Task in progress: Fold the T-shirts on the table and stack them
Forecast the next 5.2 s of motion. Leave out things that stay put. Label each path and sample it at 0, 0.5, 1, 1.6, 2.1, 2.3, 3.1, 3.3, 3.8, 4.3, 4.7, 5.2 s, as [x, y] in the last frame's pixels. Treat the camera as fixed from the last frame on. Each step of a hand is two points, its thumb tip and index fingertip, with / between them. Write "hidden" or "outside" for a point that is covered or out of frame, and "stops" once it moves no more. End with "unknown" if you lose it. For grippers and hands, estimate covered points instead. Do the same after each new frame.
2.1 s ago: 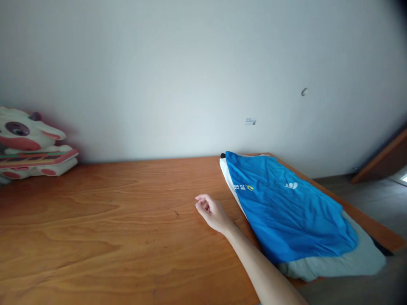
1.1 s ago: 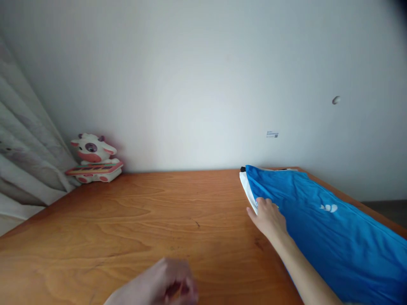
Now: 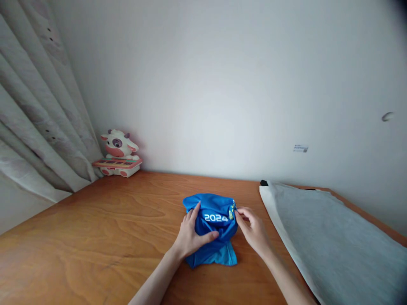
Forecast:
blue T-shirt with white lettering: [212, 227] [143, 197] [107, 214] stops
grey T-shirt: [334, 241] [334, 241] [334, 241] [372, 272] [216, 236] [224, 238] [122, 199] [68, 232] stops
white T-shirt: [270, 206] [270, 206] [270, 206] [270, 206] [270, 206] [270, 206] [270, 206] [270, 206] [388, 283] [303, 232] [230, 236] [139, 171]
left hand: [214, 234]/[202, 207] [141, 208]/[141, 192] [199, 222]/[201, 220] [205, 225]/[207, 227] [208, 244]/[199, 205] unknown
right hand: [234, 212]/[233, 216] [237, 226]/[236, 222] [270, 222]/[276, 219] [300, 211]/[302, 219] [224, 189]/[221, 195] [235, 209]/[234, 216] [241, 223]/[240, 220] [241, 222]/[239, 220] [298, 230]/[295, 234] [252, 221]/[250, 225] [245, 220]/[243, 218] [251, 218]/[252, 217]

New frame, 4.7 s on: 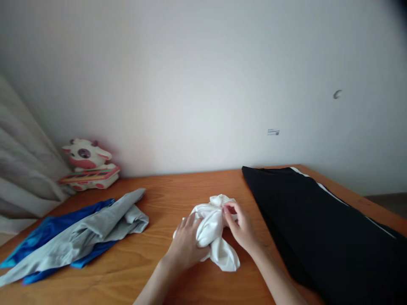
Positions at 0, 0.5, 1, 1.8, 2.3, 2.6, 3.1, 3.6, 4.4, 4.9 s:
white T-shirt: [212, 227] [95, 183] [113, 240] stops
plain black T-shirt: [324, 233] [324, 233] [324, 233] [214, 224] [180, 215] [68, 165] [25, 269] stops
black T-shirt with white stripe: [324, 187] [324, 187] [324, 187] [324, 187] [324, 187] [324, 187] [324, 187] [321, 238] [210, 250] [148, 249]
left hand: [205, 247]/[205, 220] [116, 190]/[84, 174] [185, 222]/[189, 213] [201, 255]/[193, 209] [162, 217]/[167, 197] [86, 180]/[62, 166] [175, 218]/[174, 207] [190, 225]/[194, 223] [197, 240]/[184, 204] unknown
right hand: [226, 209]/[224, 207] [233, 205]/[235, 204] [262, 205]/[265, 204] [208, 239]/[214, 241] [242, 201]/[244, 200] [233, 210]/[235, 203] [270, 203]/[279, 202] [276, 203]/[278, 215] [231, 184]/[227, 200] [270, 205]/[275, 205]

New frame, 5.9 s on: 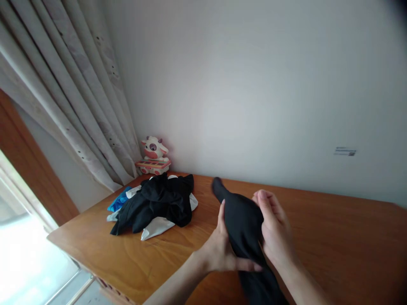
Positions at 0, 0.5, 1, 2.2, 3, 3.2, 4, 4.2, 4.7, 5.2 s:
black T-shirt with pink print: [247, 233] [168, 153] [161, 191] [161, 191] [161, 191] [162, 190] [219, 219] [215, 219] [246, 226] [250, 236]
left hand: [250, 266]/[228, 203] [169, 160]/[165, 146] [172, 195]/[172, 180] [228, 223]/[229, 216] [179, 183]/[170, 172] [170, 188]/[168, 182] [251, 247]/[255, 238] [249, 248]/[253, 241] [229, 218]/[225, 207] [218, 204]/[219, 209]
right hand: [262, 194]/[256, 197] [273, 220]/[274, 222] [272, 223]/[271, 224] [271, 234]/[271, 225] [271, 236]/[272, 229] [271, 235]/[271, 228] [252, 251]/[254, 222] [253, 240]/[251, 232] [294, 226]/[299, 220] [303, 223]/[294, 224]

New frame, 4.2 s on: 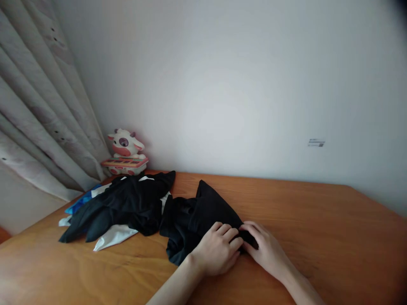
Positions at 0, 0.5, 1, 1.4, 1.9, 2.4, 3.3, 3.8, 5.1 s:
black T-shirt with pink print: [200, 220] [234, 224] [239, 234] [234, 233] [238, 235] [237, 233] [238, 231] [242, 241] [240, 243]
left hand: [238, 250]/[242, 241] [215, 219]/[211, 206] [204, 204]/[205, 209] [215, 216]/[220, 211] [228, 231]/[229, 223] [228, 240]/[222, 239] [252, 270]/[253, 254] [226, 234]/[226, 223] [219, 219]/[214, 203]
right hand: [242, 239]/[239, 230] [280, 219]/[283, 212] [289, 214]/[279, 215] [265, 224]/[270, 215] [284, 215]/[278, 221] [276, 213]/[276, 215] [256, 227]/[255, 229] [268, 225]/[259, 218] [279, 228]/[278, 216]

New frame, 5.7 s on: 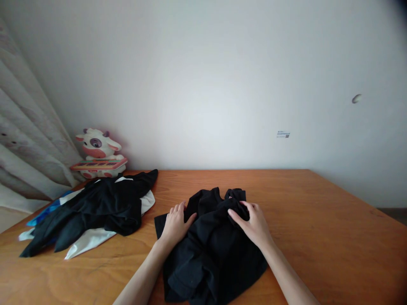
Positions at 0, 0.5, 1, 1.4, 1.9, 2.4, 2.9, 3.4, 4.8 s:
black T-shirt with pink print: [212, 244] [210, 235] [209, 240] [206, 237] [209, 242] [209, 242] [208, 238] [209, 241] [210, 217]
left hand: [194, 212]/[188, 202] [160, 193]/[160, 191] [179, 206]/[175, 211] [160, 194]/[159, 189] [177, 221]/[182, 214] [171, 200]/[171, 207] [167, 195]/[168, 197] [173, 211]/[168, 222] [176, 210]/[173, 200]
right hand: [236, 211]/[240, 202] [276, 202]/[273, 198] [247, 208]/[250, 196] [249, 208]/[249, 207] [254, 213]/[248, 206] [265, 200]/[265, 205] [263, 200]/[263, 201] [256, 209]/[259, 217] [253, 208]/[244, 198]

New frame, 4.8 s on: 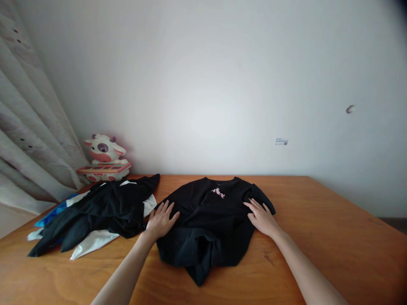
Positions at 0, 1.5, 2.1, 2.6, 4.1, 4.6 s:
black T-shirt with pink print: [210, 222] [215, 220] [215, 220] [214, 221] [216, 232] [217, 233]
left hand: [177, 214]/[174, 204] [174, 210]/[172, 213] [176, 211]/[173, 218] [187, 218]/[185, 223] [172, 203]/[168, 200] [201, 238]/[203, 232]
right hand: [252, 213]/[244, 203] [263, 217]/[258, 212] [248, 220]/[248, 222] [242, 228]/[245, 229] [277, 254]/[272, 251] [264, 229]/[266, 232]

